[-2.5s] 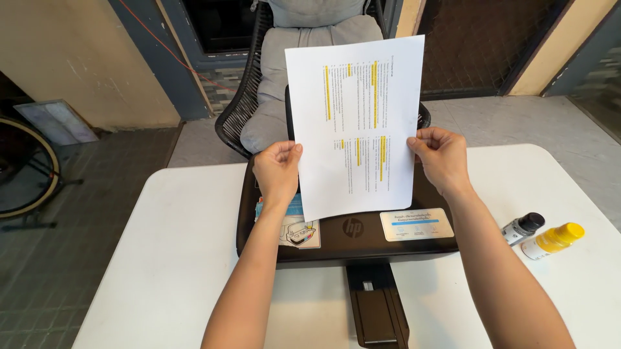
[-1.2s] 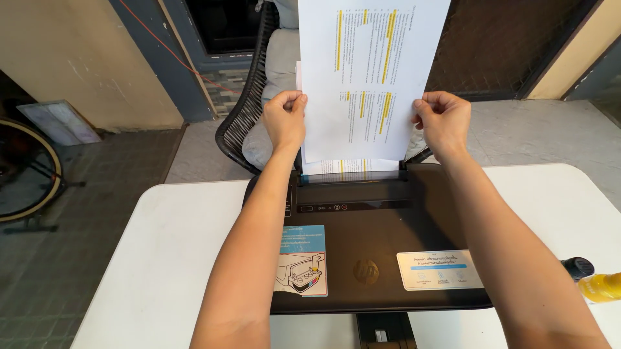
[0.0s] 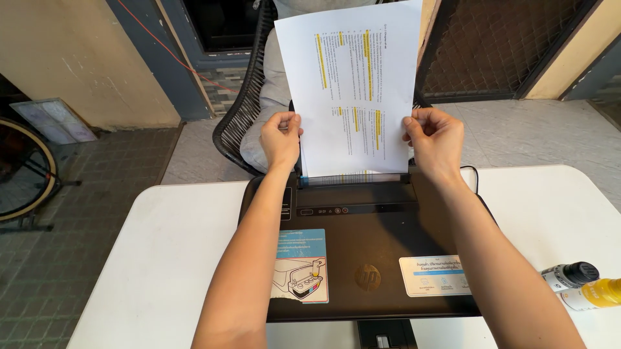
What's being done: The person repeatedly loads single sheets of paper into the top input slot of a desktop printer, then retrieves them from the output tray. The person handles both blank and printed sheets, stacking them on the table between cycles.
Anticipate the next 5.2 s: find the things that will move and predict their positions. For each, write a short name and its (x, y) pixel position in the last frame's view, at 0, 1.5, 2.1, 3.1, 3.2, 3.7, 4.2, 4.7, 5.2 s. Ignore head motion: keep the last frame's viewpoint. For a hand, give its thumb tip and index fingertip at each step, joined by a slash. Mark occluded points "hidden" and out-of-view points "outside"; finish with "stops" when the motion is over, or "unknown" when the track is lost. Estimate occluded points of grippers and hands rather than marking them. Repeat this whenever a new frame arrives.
printed sheet with yellow highlights: (351, 97) (356, 114) (350, 118) (350, 120) hidden hidden hidden hidden hidden
stack of printed paper: (348, 168) (348, 168) (348, 168) (348, 168) (350, 120) (352, 120) (357, 103) (370, 67) (377, 149)
left hand: (298, 117)/(297, 117) (306, 139)/(302, 139) (303, 139)/(297, 135) (306, 133)/(297, 133) (305, 133)/(298, 134) (311, 128)/(306, 126) (311, 107)/(308, 101) (305, 80)/(303, 71) (286, 151)/(280, 133)
right hand: (407, 118)/(406, 120) (401, 135)/(400, 125) (398, 135)/(405, 122) (398, 138)/(402, 135) (398, 139)/(403, 135) (399, 134)/(401, 135) (408, 111)/(409, 105) (431, 82)/(438, 69) (451, 145)/(459, 122)

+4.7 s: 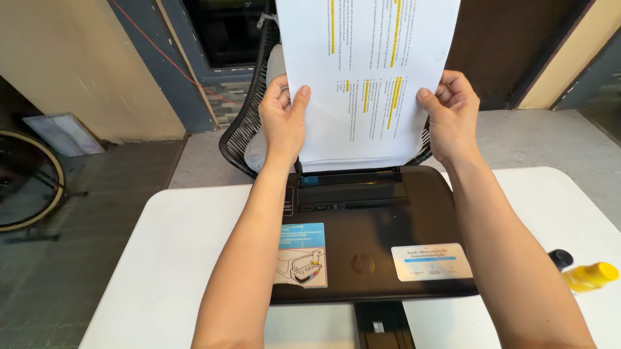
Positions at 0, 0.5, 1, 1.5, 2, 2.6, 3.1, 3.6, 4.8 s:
stack of printed paper: (363, 74) (363, 125) (322, 220) (311, 272) (302, 212) (361, 210) (364, 206) (367, 201) (377, 198)
left hand: (306, 86)/(304, 78) (290, 147)/(284, 132) (255, 267)/(247, 243) (226, 317)/(219, 290) (245, 266)/(231, 236) (289, 230)/(282, 212) (290, 216)/(286, 204) (295, 203)/(292, 190) (298, 204)/(294, 193)
right hand: (421, 88)/(426, 76) (436, 141)/(444, 121) (408, 234)/(410, 212) (421, 292)/(424, 261) (428, 255)/(428, 241) (458, 182)/(461, 163) (459, 181)/(516, 137) (439, 180)/(450, 158) (452, 192)/(468, 168)

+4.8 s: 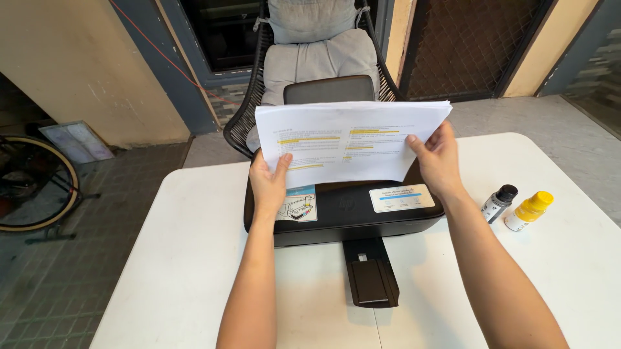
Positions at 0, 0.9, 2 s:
stack of printed paper: (349, 143) (338, 126) (359, 120)
left hand: (289, 153)/(286, 146) (292, 118)/(224, 116) (317, 143)/(315, 139)
right hand: (409, 138)/(422, 120) (405, 127)/(403, 123) (399, 146)/(396, 137)

